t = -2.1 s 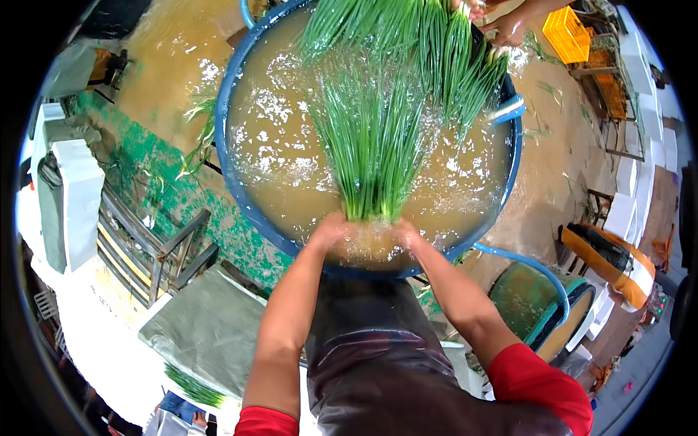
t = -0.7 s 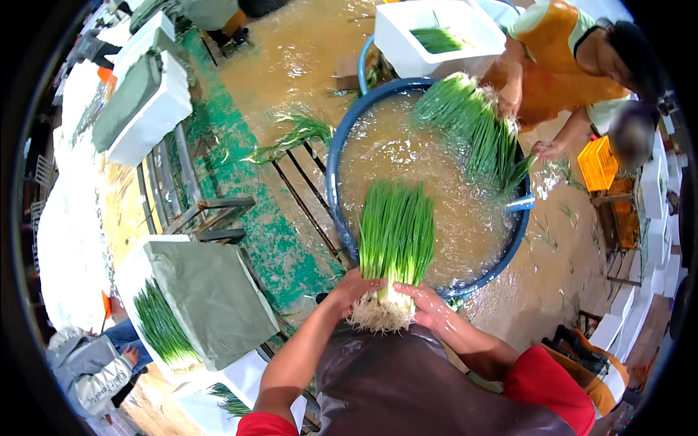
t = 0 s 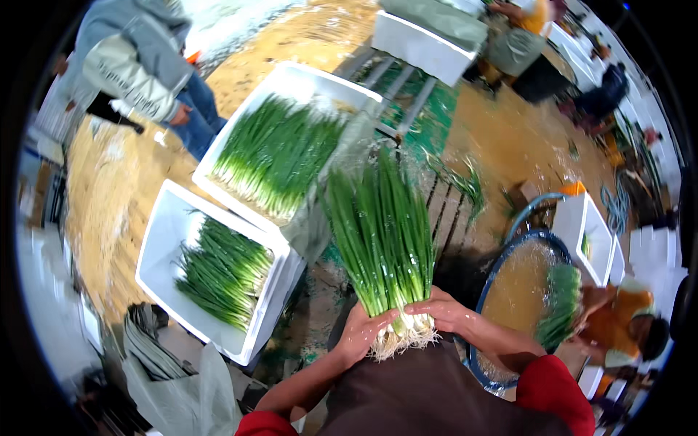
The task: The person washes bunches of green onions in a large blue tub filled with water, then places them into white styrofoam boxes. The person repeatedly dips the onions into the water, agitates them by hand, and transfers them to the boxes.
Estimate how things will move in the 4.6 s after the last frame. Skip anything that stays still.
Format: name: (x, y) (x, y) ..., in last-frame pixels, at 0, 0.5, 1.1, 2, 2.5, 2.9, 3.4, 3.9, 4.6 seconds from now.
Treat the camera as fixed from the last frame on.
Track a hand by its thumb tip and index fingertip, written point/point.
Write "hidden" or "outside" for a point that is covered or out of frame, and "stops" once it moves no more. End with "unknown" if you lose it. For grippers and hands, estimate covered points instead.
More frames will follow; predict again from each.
bunch of green onions: (385, 256) (271, 246) (332, 166) (324, 149) stops
left hand: (395, 312)/(395, 295) (323, 234)/(330, 235) (359, 117)/(375, 117) (323, 150)/(301, 143) (324, 149)/(301, 142) (328, 137)/(311, 129) (325, 146)/(311, 136) (310, 155)/(303, 151) (320, 111)/(316, 104)
right hand: (406, 310)/(393, 294) (323, 222)/(308, 227) (351, 112)/(336, 123) (310, 127)/(311, 127) (316, 126)/(318, 124) (312, 115)/(313, 116) (413, 74)/(413, 74) (311, 116)/(307, 115) (343, 86)/(345, 86)

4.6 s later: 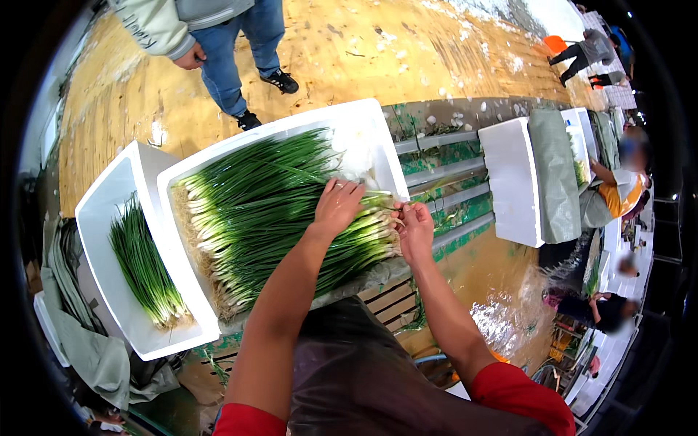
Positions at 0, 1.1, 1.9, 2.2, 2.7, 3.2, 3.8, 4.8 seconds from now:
bunch of green onions: (155, 262) (155, 262) (155, 262) (155, 262) (172, 258) (179, 253) (168, 262) (169, 338)
left hand: (358, 204)/(362, 191) (352, 207)/(349, 207) (217, 264)/(212, 252) (190, 320)/(187, 314) (189, 308)/(185, 305) (202, 294)/(203, 288) (191, 295)/(198, 296) (198, 357)/(206, 348)
right hand: (407, 206)/(409, 209) (379, 212)/(379, 214) (291, 266)/(285, 257) (202, 309)/(207, 293) (203, 299)/(215, 286) (206, 299)/(221, 284) (201, 290)/(213, 291) (207, 367)/(206, 355)

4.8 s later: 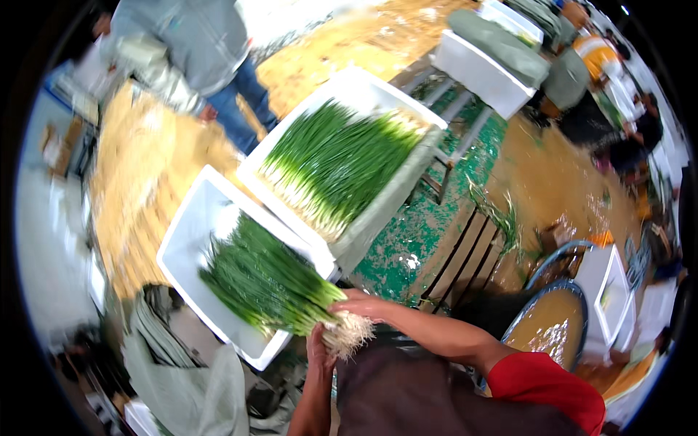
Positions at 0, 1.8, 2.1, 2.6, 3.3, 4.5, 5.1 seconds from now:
bunch of green onions: (281, 292) (518, 343) (513, 347) (529, 357) stops
left hand: (319, 322)/(326, 315) (502, 340)/(496, 341) (495, 343)/(491, 341) (503, 351)/(495, 351) (479, 348)/(482, 337) (476, 350)/(481, 339) (505, 338)/(500, 330)
right hand: (330, 310)/(326, 305) (471, 350)/(465, 345) (473, 352)/(469, 348) (493, 365)/(489, 359) (493, 346)/(494, 347) (430, 375)/(429, 375) (491, 337)/(490, 336)

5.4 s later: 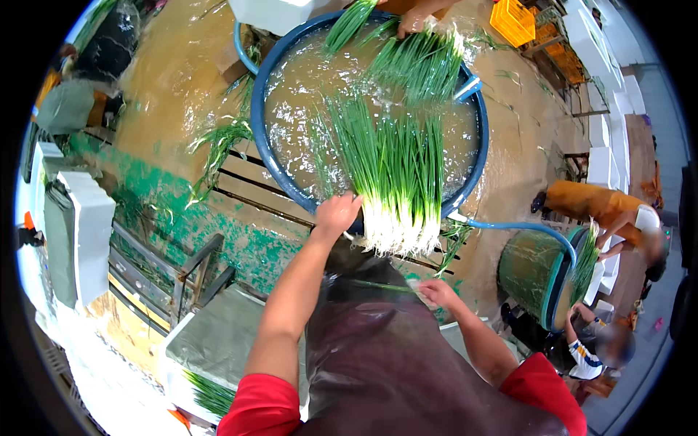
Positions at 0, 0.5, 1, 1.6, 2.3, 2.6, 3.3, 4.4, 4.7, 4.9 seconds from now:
bunch of green onions: (395, 177) (398, 174) (392, 174) (394, 179) (390, 180) (387, 181) (383, 185) (366, 181) (376, 189) (365, 188)
single green onion stalk: (325, 177) (279, 152) stops
left hand: (357, 199)/(345, 203) (335, 199)/(322, 189) (318, 213)/(336, 211) (318, 235)/(336, 222) (315, 223)/(322, 216) (339, 224)/(345, 218) (337, 232)/(344, 233) (327, 228)/(328, 218) (354, 234)/(357, 223) (341, 238)/(344, 226)
right hand: (420, 294)/(420, 292) (384, 222)/(386, 219) (357, 235)/(361, 231) (345, 207)/(347, 209) (392, 242)/(398, 231) (398, 216)/(401, 207) (354, 222)/(354, 232) (394, 221)/(399, 214) (365, 250)/(371, 228) (361, 238)/(366, 225)

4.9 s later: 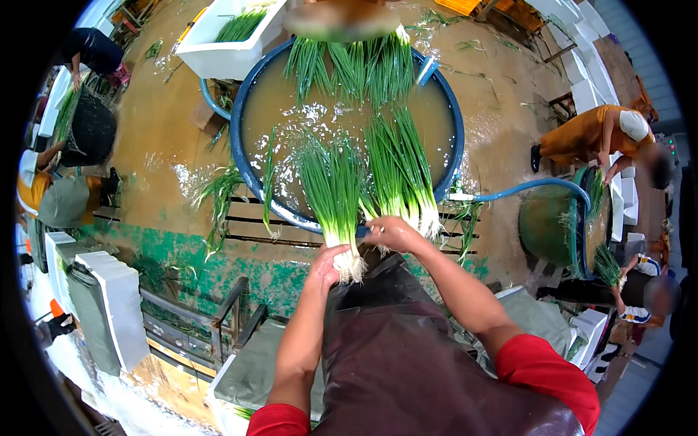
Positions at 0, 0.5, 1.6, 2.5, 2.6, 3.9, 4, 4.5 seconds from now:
right hand: (366, 241)/(369, 228) (369, 212)/(374, 218) (375, 209)/(379, 210) (398, 274)/(405, 269) (381, 254)/(390, 250) (422, 212)/(411, 200) (422, 210)/(406, 205) (393, 232)/(394, 228)

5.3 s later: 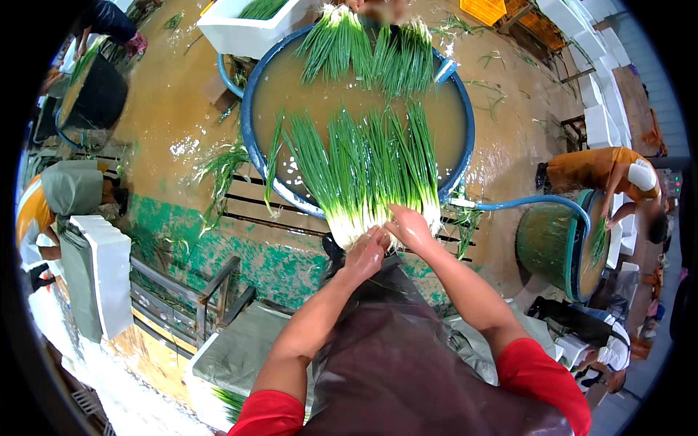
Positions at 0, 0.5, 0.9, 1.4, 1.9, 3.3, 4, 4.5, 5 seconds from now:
left hand: (380, 246)/(386, 237) (384, 243)/(390, 235) (387, 234)/(390, 230) (377, 236)/(385, 227) (345, 226)/(350, 218) (342, 226)/(347, 222) (371, 220)/(379, 212) stops
right hand: (389, 224)/(393, 216) (449, 295)/(447, 295) (405, 223)/(417, 224) (421, 208)/(426, 208) (347, 190)/(354, 187) (386, 213)/(395, 216) (425, 252)/(425, 251) (380, 205)/(386, 203) (415, 267)/(414, 268)

